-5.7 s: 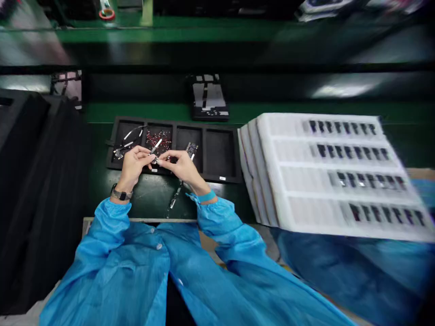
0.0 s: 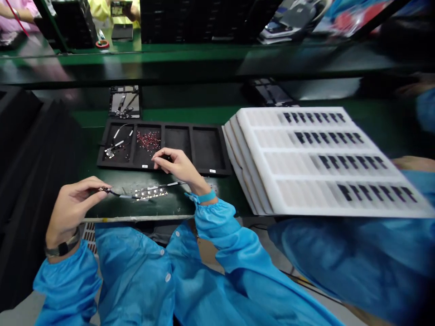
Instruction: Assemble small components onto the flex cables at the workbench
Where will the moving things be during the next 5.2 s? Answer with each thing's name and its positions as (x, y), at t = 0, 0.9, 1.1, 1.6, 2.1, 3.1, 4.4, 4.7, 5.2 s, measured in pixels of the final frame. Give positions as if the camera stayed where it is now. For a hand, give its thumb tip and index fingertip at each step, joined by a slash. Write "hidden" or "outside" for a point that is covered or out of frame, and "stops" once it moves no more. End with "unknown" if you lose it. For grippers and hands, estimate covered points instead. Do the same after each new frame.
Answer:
black flex cable with white labels and small board: (120, 195) (148, 175) (144, 181) (149, 182) (150, 180) (156, 182) (144, 188) stops
left hand: (108, 190)/(109, 188) (152, 161)/(152, 163) (151, 162)/(150, 165) (149, 160)/(151, 164) (149, 157)/(151, 161) (149, 165)/(149, 160) (151, 168)/(151, 164) stops
right hand: (153, 158)/(154, 160) (151, 167)/(155, 160) (151, 167)/(152, 163) (152, 162)/(149, 159) (153, 159)/(153, 161) (151, 166)/(151, 167) (149, 168)/(152, 170) stops

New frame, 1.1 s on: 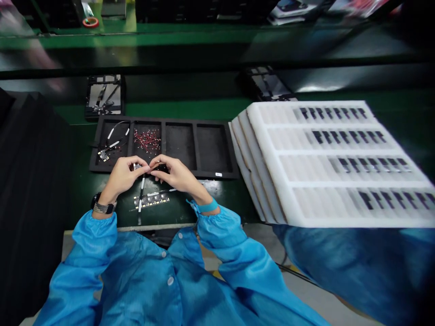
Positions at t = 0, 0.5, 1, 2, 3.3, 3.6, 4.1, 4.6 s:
black flex cable with white labels and small board: (142, 188) (148, 189) (149, 187) (156, 190) (143, 197) (143, 196) (143, 198) (145, 194)
left hand: (149, 167)/(149, 170) (147, 165)/(149, 168) (147, 162)/(149, 166) (148, 171)/(147, 165) (150, 174)/(149, 170) (149, 174)/(149, 170) (151, 176)/(148, 173) (148, 173)/(146, 168)
right hand: (150, 173)/(151, 168) (150, 167)/(148, 162) (151, 163)/(152, 165) (150, 171)/(150, 172) (147, 175)/(151, 176) (147, 174)/(151, 176) (146, 178)/(151, 178) (143, 172)/(152, 172)

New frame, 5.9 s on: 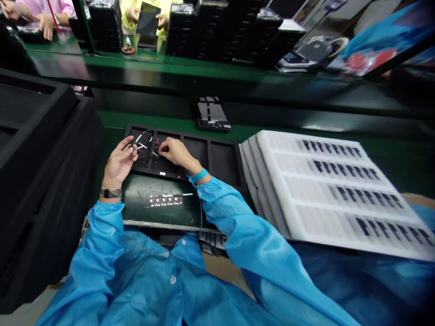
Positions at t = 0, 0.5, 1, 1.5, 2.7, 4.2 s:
black flex cable with white labels and small board: (137, 145) (142, 143) (160, 146) (162, 149) (168, 141) (181, 107)
left hand: (135, 149)/(132, 137) (132, 146)/(127, 143) (154, 154)/(147, 151) (158, 157)/(151, 156) (161, 143)/(156, 139) (149, 203)/(152, 203)
right hand: (162, 153)/(159, 154) (168, 150)/(166, 150) (164, 156)/(162, 158) (161, 161)/(161, 164) (183, 155)/(180, 151) (172, 214)/(160, 210)

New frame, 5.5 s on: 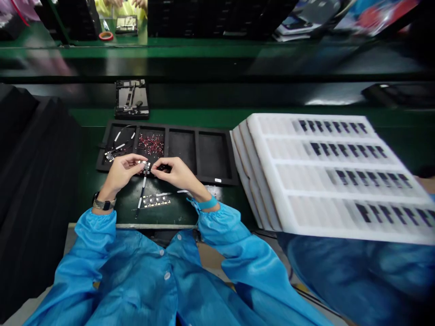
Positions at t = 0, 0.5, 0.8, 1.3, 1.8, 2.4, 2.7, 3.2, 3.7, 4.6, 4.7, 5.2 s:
black flex cable with white labels and small board: (144, 184) (145, 186) (145, 187) (146, 188) (145, 188) (147, 189) (146, 189) (146, 189) (145, 190) (129, 134) (113, 121) (119, 144)
left hand: (148, 166)/(147, 161) (148, 167)/(148, 162) (148, 167)/(147, 162) (148, 168)/(148, 163) (148, 169)/(148, 164) (149, 170)/(149, 165) (149, 168)/(148, 165) (148, 169)/(148, 165) (150, 171)/(148, 167) (105, 150)/(101, 148) (106, 151)/(100, 147) (111, 151)/(108, 141)
right hand: (151, 171)/(151, 173) (149, 170)/(151, 174) (148, 169)/(151, 174) (147, 169)/(152, 174) (148, 170)/(152, 175) (150, 172)/(153, 176) (147, 171)/(152, 175) (147, 170)/(152, 175) (147, 172)/(151, 176) (139, 149)/(137, 149) stops

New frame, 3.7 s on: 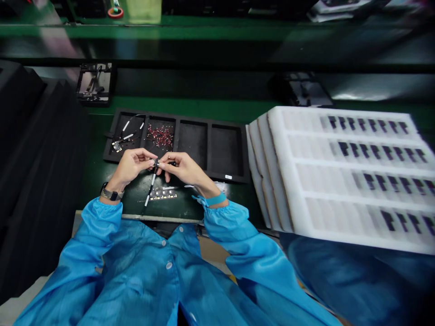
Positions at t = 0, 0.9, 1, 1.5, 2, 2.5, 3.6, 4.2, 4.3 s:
black flex cable with white labels and small board: (152, 183) (137, 123) (120, 108) (125, 134) (135, 133) (141, 138) (147, 143) (149, 145) (149, 146)
left hand: (158, 164)/(156, 159) (113, 139)/(109, 137) (114, 140)/(108, 136) (119, 140)/(116, 131) (136, 148)/(130, 143) (144, 150)/(136, 147) (153, 155)/(144, 152) (157, 159)/(146, 155) (157, 160)/(146, 156)
right hand: (156, 165)/(159, 168) (146, 140)/(145, 140) (146, 139)/(145, 140) (147, 140)/(144, 141) (153, 146)/(154, 149) (151, 156)/(149, 158) (152, 158)/(151, 161) (151, 162)/(154, 163) (151, 163)/(154, 164)

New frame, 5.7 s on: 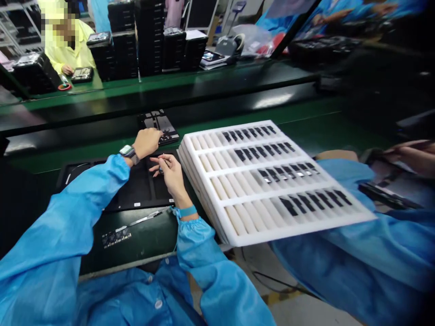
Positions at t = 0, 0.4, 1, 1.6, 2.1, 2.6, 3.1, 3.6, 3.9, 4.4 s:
black flex cable with white labels and small board: (158, 129) (112, 139) stops
black flex cable with white labels and small board: hidden hidden hidden hidden (79, 213) (97, 214) (114, 215) (111, 219) (110, 223) (108, 229)
left hand: (155, 139)/(160, 138) (100, 234)/(102, 224) (109, 240)/(112, 232) (109, 236)/(105, 239) (78, 234)/(82, 227) unknown

